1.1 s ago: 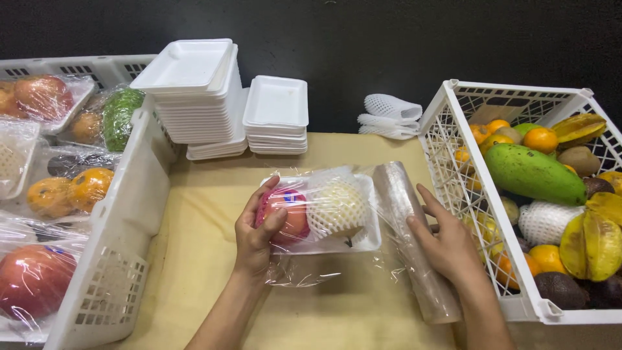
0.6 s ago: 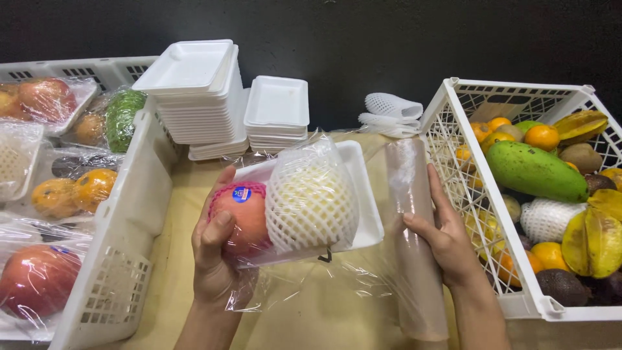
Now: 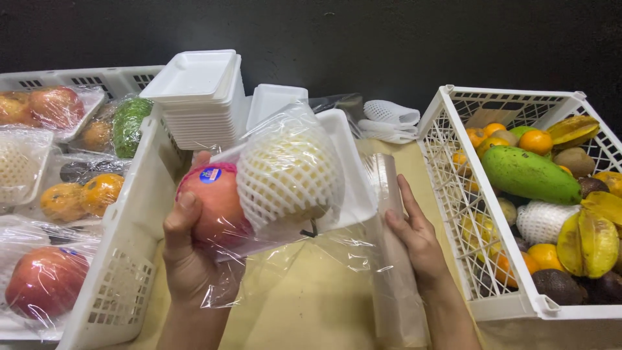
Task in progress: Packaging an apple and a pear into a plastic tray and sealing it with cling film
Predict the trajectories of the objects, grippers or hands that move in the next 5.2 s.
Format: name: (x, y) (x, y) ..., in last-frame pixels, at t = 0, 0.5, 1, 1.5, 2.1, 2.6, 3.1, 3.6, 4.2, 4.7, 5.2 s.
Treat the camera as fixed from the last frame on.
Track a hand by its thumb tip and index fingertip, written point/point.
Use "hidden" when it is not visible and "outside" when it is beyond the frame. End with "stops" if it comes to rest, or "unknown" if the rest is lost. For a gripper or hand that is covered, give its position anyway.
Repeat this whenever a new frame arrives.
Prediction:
white foam tray with apple and netted pear: (277, 187) (275, 155) (303, 95) (279, 74) (286, 46) (290, 47) (321, 43) (370, 84) (370, 108) (360, 113) (355, 118)
roll of cling film: (394, 251) (383, 260) (350, 254) (333, 246) (316, 256) (304, 274) (284, 276) (295, 283) stops
left hand: (192, 199)/(205, 158) (174, 160)/(193, 118) (189, 88)/(218, 79) (164, 64)/(199, 57) (175, 24)/(200, 36) (177, 14)/(182, 2) (220, 9)/(231, 3) (306, 55)/(310, 42) (321, 83)/(317, 75) (274, 101)/(324, 94) (300, 127)/(311, 121)
right hand: (390, 213)/(400, 176) (379, 213)/(385, 182) (355, 207)/(357, 175) (336, 215)/(354, 176) (317, 225)/(320, 187) (308, 232)/(300, 208) (289, 231)/(288, 210) (282, 238)/(276, 227) (461, 69)/(436, 64) (400, 86)/(406, 69) (404, 91)/(401, 80)

